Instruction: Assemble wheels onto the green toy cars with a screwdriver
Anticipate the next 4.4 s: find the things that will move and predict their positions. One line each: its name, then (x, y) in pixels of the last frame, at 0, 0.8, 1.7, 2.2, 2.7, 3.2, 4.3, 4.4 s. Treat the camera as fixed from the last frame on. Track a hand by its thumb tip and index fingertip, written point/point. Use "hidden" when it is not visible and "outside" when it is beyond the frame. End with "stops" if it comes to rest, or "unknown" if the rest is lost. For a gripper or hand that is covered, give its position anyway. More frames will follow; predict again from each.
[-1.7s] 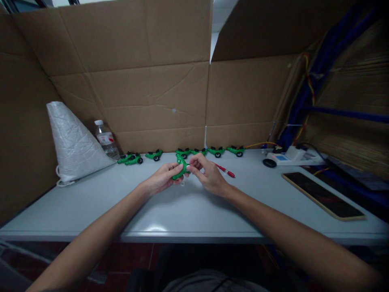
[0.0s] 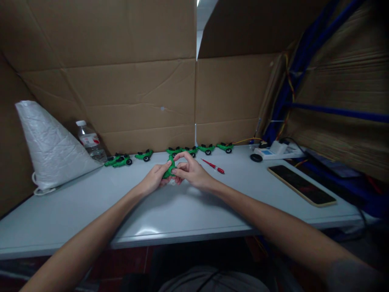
left hand: (173, 162)/(173, 180) (175, 162)/(174, 180) (175, 167)/(172, 167) (175, 170)/(175, 162) (176, 169)/(175, 161) (177, 168)/(175, 167) (178, 168)/(176, 173) (177, 165)/(175, 170)
right hand: (172, 172)/(176, 162) (172, 171)/(177, 163) (178, 166)/(180, 165) (179, 166)/(182, 164) (181, 164)/(181, 162) (179, 166)/(184, 167) (178, 175)/(184, 178) (177, 172)/(182, 176)

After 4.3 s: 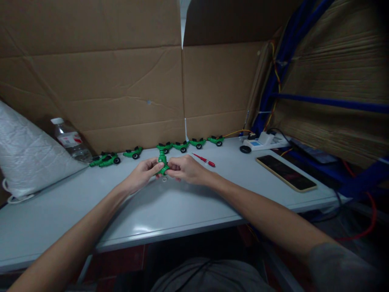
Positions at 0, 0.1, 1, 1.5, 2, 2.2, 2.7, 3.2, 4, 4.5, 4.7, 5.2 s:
right hand: (167, 172)/(173, 175) (166, 170)/(172, 173) (164, 165)/(172, 170) (169, 167)/(173, 171) (167, 169)/(172, 170) (168, 171)/(173, 172) (163, 170)/(169, 174) (164, 163)/(167, 169) (167, 165)/(170, 173) (166, 166)/(169, 173) (167, 167)/(171, 174) (165, 169)/(175, 174)

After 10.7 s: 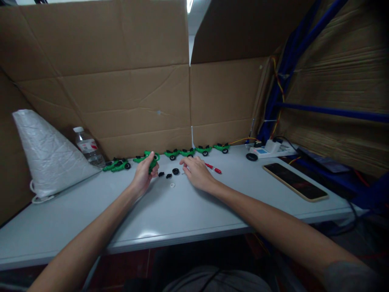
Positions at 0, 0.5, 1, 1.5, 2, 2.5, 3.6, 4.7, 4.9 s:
green toy car body: (153, 161) (151, 159) (155, 161) (157, 160) (156, 163) (156, 162) (163, 166) (167, 167) (164, 164)
left hand: (155, 153)/(153, 165) (159, 155)/(156, 162) (163, 158)/(159, 163) (165, 162)/(162, 162) (158, 155)/(160, 168) (158, 155)/(161, 167) (170, 166)/(170, 176) (174, 170)/(170, 171) (171, 166)/(167, 170)
right hand: (184, 167)/(180, 166) (182, 175)/(175, 170) (180, 178)/(170, 170) (179, 178)/(173, 175) (176, 180)/(177, 176) (176, 178)/(176, 173) (175, 171)/(172, 164) (177, 163)/(177, 167) (173, 170)/(173, 165)

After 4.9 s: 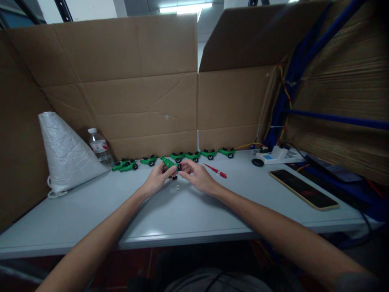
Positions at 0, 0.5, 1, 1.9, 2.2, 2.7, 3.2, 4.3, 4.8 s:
right hand: (179, 172)/(179, 167) (179, 172)/(180, 164) (179, 170)/(181, 171) (178, 171)/(181, 173) (178, 178)/(183, 175) (178, 173)/(186, 179) (178, 174)/(183, 172) (179, 174)/(183, 175) (177, 177)/(179, 174)

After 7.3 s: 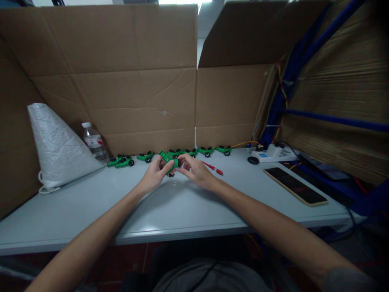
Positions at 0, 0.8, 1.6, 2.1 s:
green toy car body: (170, 162) (168, 161) (160, 162) (162, 165)
black toy wheel: (179, 163) (177, 161) (168, 158) (164, 166)
small pale washer: (174, 183) (174, 183) (176, 182) (177, 169)
left hand: (175, 162)/(171, 164) (173, 161)/(168, 164) (162, 156)/(163, 158) (162, 161)/(168, 163)
right hand: (178, 170)/(177, 162) (177, 170)/(177, 168) (177, 184)/(177, 184) (178, 171)/(180, 171)

